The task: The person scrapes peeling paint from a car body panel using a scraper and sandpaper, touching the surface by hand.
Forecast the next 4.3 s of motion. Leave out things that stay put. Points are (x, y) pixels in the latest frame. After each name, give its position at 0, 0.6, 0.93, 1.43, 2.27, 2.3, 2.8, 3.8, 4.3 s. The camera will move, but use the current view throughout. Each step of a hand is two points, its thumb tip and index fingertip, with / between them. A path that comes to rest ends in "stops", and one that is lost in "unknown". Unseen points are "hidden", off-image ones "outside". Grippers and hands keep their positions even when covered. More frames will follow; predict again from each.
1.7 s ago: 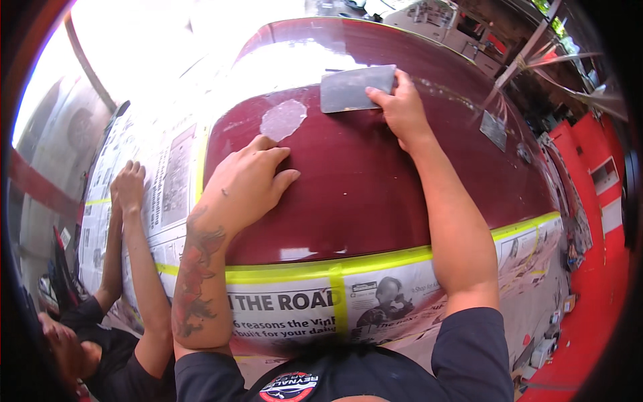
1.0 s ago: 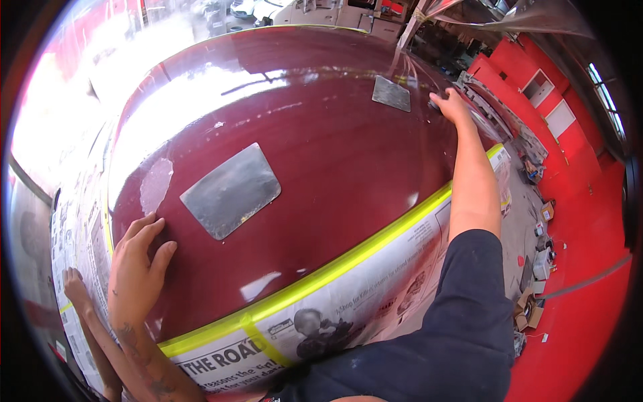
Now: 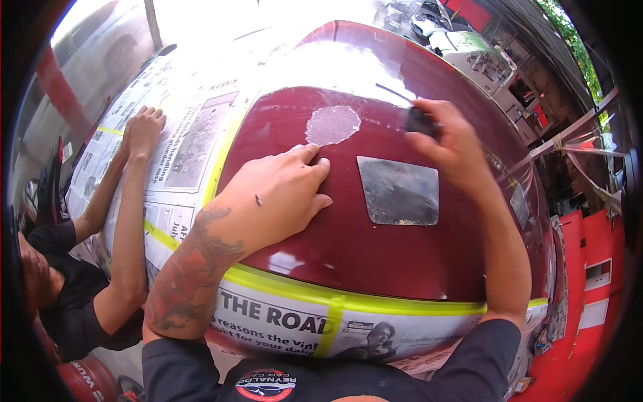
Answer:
flat rectangular metal scraper: (400, 192) (400, 192) (400, 192) (400, 192) (400, 192) (400, 192) (400, 192) (411, 178) (350, 137)
black ring-shaped disc: (421, 123) (342, 120) (338, 119) (340, 119) (442, 140) (444, 140) (476, 150) stops
left hand: (323, 199)/(322, 166) (328, 202)/(321, 178) (330, 200)/(321, 178) (332, 198)/(319, 179) (334, 199)/(318, 176) (335, 199)/(320, 175) (332, 199)/(318, 176) (335, 203)/(323, 178) (334, 285)/(343, 245)
right hand: (419, 139)/(423, 107) (333, 137)/(347, 106) (324, 136)/(347, 105) (376, 79)/(390, 72) (370, 107)/(372, 95) (390, 100)/(391, 91) (469, 151)/(476, 140) (417, 190)/(424, 166) (372, 148)/(352, 133)

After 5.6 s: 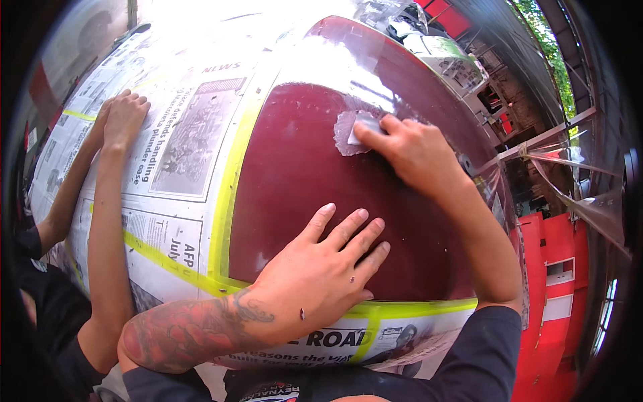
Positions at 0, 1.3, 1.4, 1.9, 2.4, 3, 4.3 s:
flat rectangular metal scraper: (366, 130) (371, 139) (369, 111) (361, 89) (355, 104) (363, 126) (364, 126)
right hand: (386, 143)/(363, 128) (387, 147)/(369, 133) (390, 132)/(371, 118) (381, 109)/(360, 95) (384, 123)/(364, 110) (393, 138)/(367, 124) (389, 137)/(364, 123)

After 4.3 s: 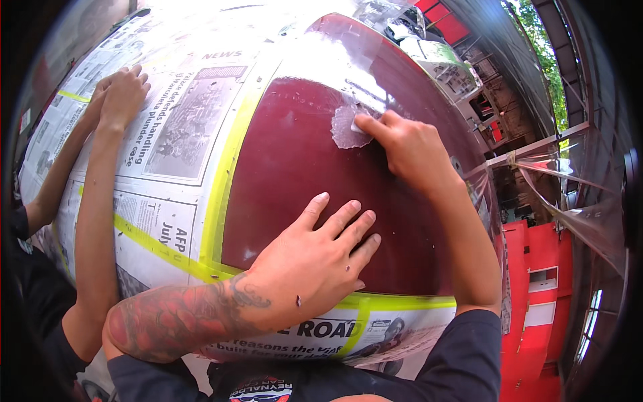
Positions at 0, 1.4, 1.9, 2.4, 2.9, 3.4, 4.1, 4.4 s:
flat rectangular metal scraper: (363, 122) (366, 136) (371, 114) (364, 135) (358, 124) (362, 121) (369, 131) (361, 119)
right hand: (386, 135)/(363, 119) (380, 139)/(361, 126) (395, 126)/(376, 110) (386, 137)/(355, 122) (375, 135)/(355, 120) (377, 130)/(360, 116) (392, 143)/(370, 125) (385, 134)/(361, 119)

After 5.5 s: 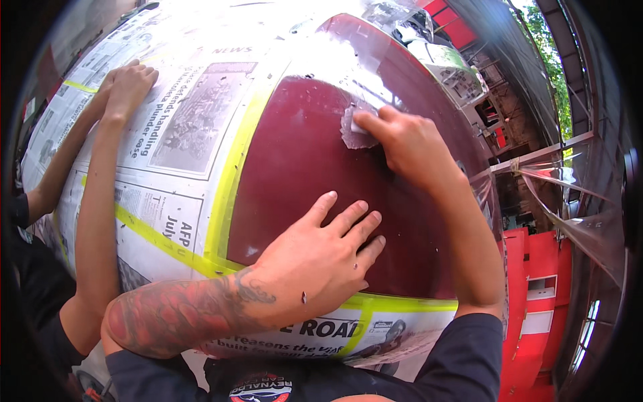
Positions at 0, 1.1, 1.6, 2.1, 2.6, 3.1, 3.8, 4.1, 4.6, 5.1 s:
flat rectangular metal scraper: (362, 121) (366, 128) (379, 143) (371, 134) (359, 123) (373, 142) (357, 111) (365, 112) (344, 109) (355, 116)
right hand: (385, 137)/(367, 122) (384, 137)/(368, 124) (395, 148)/(377, 135) (386, 137)/(366, 127) (379, 135)/(362, 125) (381, 140)/(364, 128) (385, 121)/(356, 106) (387, 125)/(366, 115) (369, 122)/(349, 110) (383, 128)/(357, 115)

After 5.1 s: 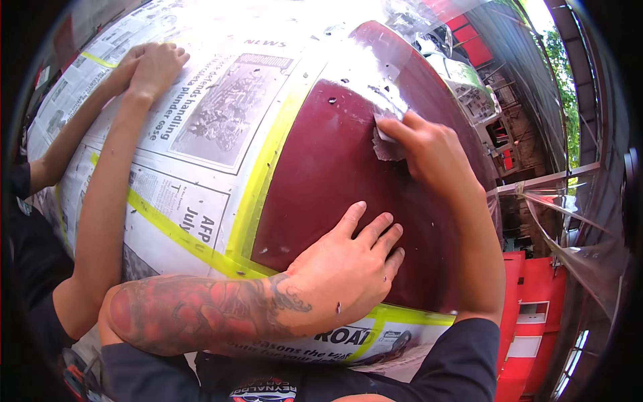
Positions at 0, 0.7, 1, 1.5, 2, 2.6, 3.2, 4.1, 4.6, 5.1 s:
flat rectangular metal scraper: (386, 128) (390, 143) (391, 131) (397, 135) (395, 124) (393, 129) (397, 149) (380, 91) (452, 196) (470, 211)
left hand: (378, 284)/(396, 248) (377, 286)/(395, 249) (378, 284)/(398, 248) (379, 287)/(396, 251) (377, 287)/(395, 251) (376, 284)/(397, 248) (374, 284)/(394, 247) (378, 286)/(397, 250) (372, 286)/(395, 250) (353, 294)/(388, 255)
right hand: (411, 143)/(388, 127) (414, 155)/(395, 142) (414, 145)/(396, 132) (415, 146)/(396, 131) (416, 142)/(394, 125) (411, 147)/(393, 131) (413, 151)/(396, 136) (400, 106)/(379, 91) (456, 210)/(449, 188) (475, 228)/(475, 203)

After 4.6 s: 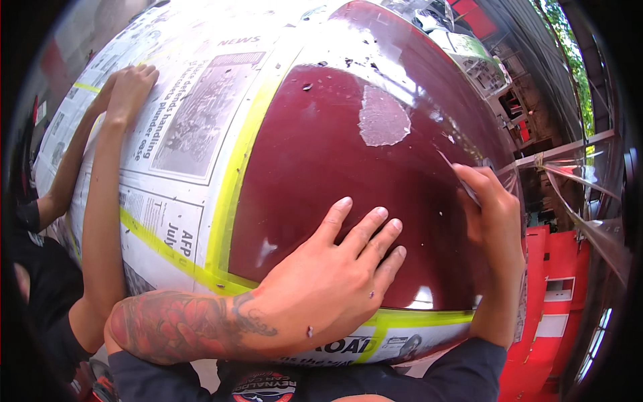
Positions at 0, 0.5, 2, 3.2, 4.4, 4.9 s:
flat rectangular metal scraper: (459, 178) (482, 194) (431, 130) (416, 123) (412, 120) (437, 118)
left hand: (371, 290)/(395, 247) (352, 299)/(389, 253) unknown
right hand: (466, 193)/(455, 169) (491, 212)/(487, 184) (430, 115)/(432, 93) (418, 105)/(417, 90) (417, 104)/(412, 83) (421, 98)/(417, 76)

